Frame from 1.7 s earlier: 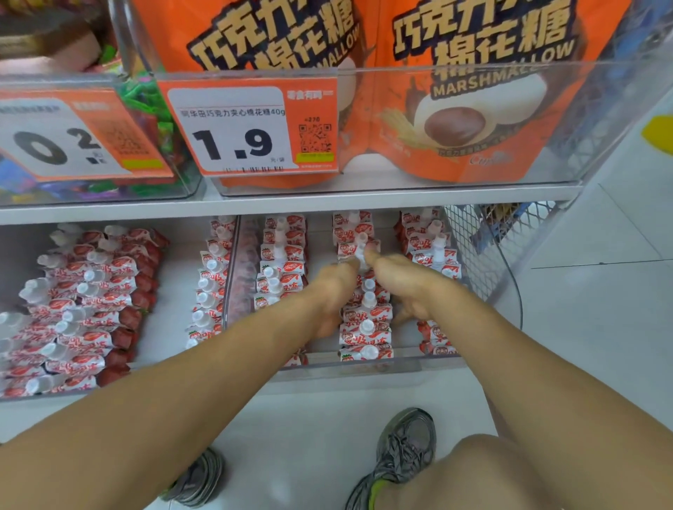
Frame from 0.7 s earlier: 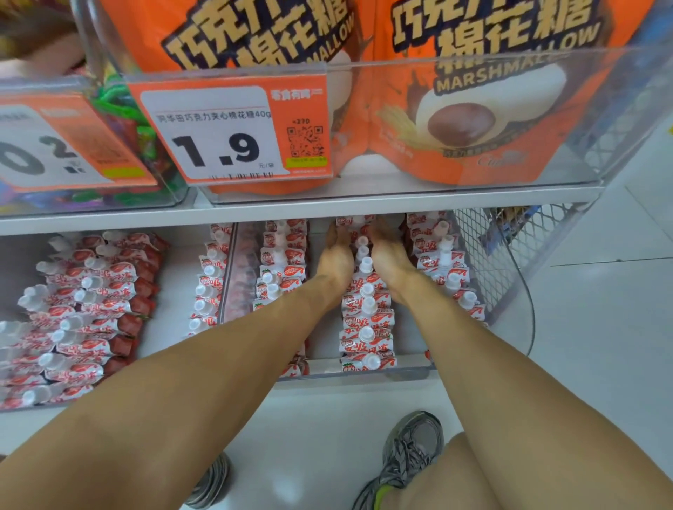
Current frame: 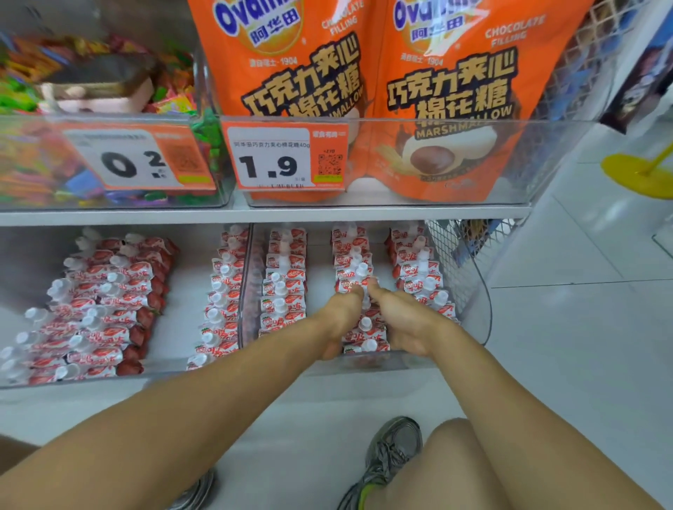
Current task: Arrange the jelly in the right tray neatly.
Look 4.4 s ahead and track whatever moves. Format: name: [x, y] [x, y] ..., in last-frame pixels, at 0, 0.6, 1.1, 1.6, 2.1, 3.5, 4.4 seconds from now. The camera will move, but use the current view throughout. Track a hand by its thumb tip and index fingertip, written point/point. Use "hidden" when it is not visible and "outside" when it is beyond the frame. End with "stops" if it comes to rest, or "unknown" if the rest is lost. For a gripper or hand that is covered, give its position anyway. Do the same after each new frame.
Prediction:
row of red-and-white jelly pouches: [126, 305] [126, 305] [126, 305] [126, 305] [126, 305] [136, 303] [156, 302]
left hand: [358, 287]/[361, 300] [340, 303]/[329, 280] [225, 304]/[228, 318] [218, 255]/[230, 273] [217, 230]/[235, 241] [109, 332]/[109, 305] [135, 289]/[131, 285]
right hand: [362, 274]/[355, 295] [365, 270]/[381, 271] [232, 338]/[248, 283] [231, 344]/[241, 282] [229, 347]/[240, 284] [138, 351]/[153, 302] [154, 280]/[173, 264]

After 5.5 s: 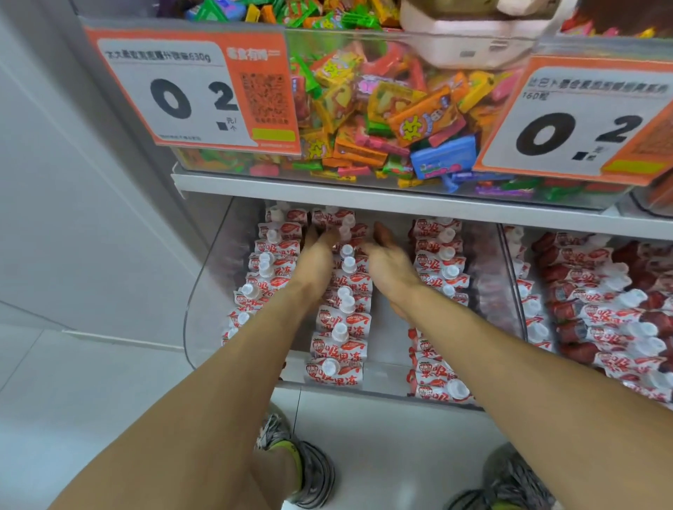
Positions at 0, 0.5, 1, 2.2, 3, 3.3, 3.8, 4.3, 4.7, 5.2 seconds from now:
row of red-and-white jelly pouches: [342, 294] [348, 297] [351, 299] [357, 294] [354, 293] [353, 293] [354, 294] [355, 292] [355, 292] [354, 284]
left hand: [344, 229]/[337, 224] [346, 217]/[359, 221] [349, 221]/[359, 220] [361, 313]/[341, 296] [334, 228]/[332, 240] [346, 220]/[366, 233] [344, 215]/[367, 239] [353, 301]/[354, 311] [358, 314]/[359, 325] [458, 278]/[426, 274]
right hand: [362, 238]/[374, 219] [360, 216]/[359, 215] [375, 227]/[384, 213] [356, 345]/[360, 305] [381, 248]/[394, 244] [360, 222]/[357, 227] [373, 218]/[367, 219] [356, 291]/[369, 294] [354, 298]/[342, 314] [504, 367]/[523, 305]

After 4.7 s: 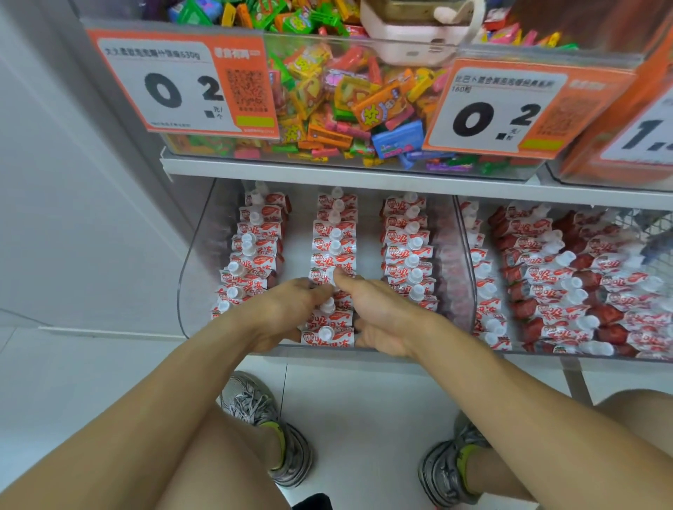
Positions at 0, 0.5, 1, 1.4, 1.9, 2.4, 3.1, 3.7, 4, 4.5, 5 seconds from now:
left hand: [336, 284]/[337, 295] [423, 249]/[396, 248] [404, 204]/[405, 218] [409, 194]/[412, 208] [337, 323]/[298, 298] [274, 285]/[261, 268] [203, 298]/[209, 278] [204, 298]/[216, 276] [202, 299]/[216, 285] [179, 298]/[162, 260] [314, 345]/[299, 325]
right hand: [331, 270]/[322, 287] [459, 319]/[473, 266] [456, 322]/[463, 267] [457, 321]/[463, 266] [389, 322]/[392, 278] [308, 278]/[322, 233] [255, 203]/[264, 215] [236, 229]/[260, 246] [217, 255]/[225, 277] [260, 330]/[263, 308] [351, 351]/[349, 338]

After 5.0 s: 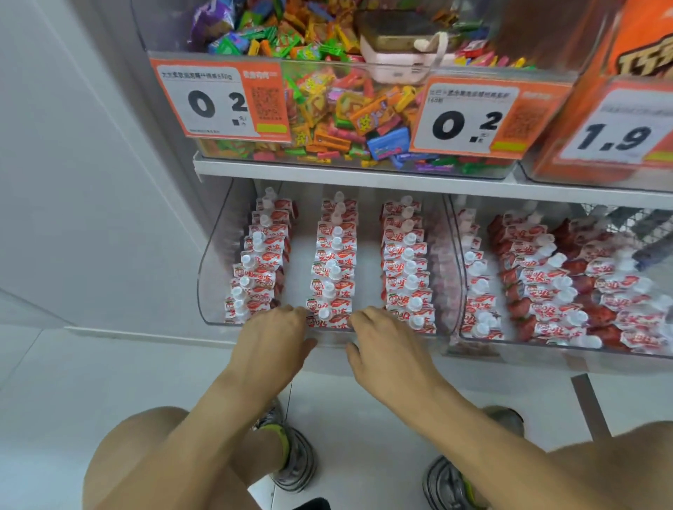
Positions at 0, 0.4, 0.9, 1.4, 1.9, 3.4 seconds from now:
clear plastic tray of jelly pouches: [334, 263] [335, 264] [338, 254] [346, 243] stops
clear plastic tray of jelly pouches: [563, 279] [563, 279] [563, 279] [563, 279] [563, 279] [552, 266]
left hand: [318, 334]/[305, 316] [302, 334]/[297, 339] [310, 326]/[308, 329] [317, 308]/[316, 304] [407, 319]/[410, 295] [528, 328]/[539, 325]
right hand: [351, 339]/[351, 328] [360, 335]/[362, 341] [361, 314]/[369, 324] [366, 297]/[375, 309] [532, 324]/[530, 307] [581, 325]/[595, 320]

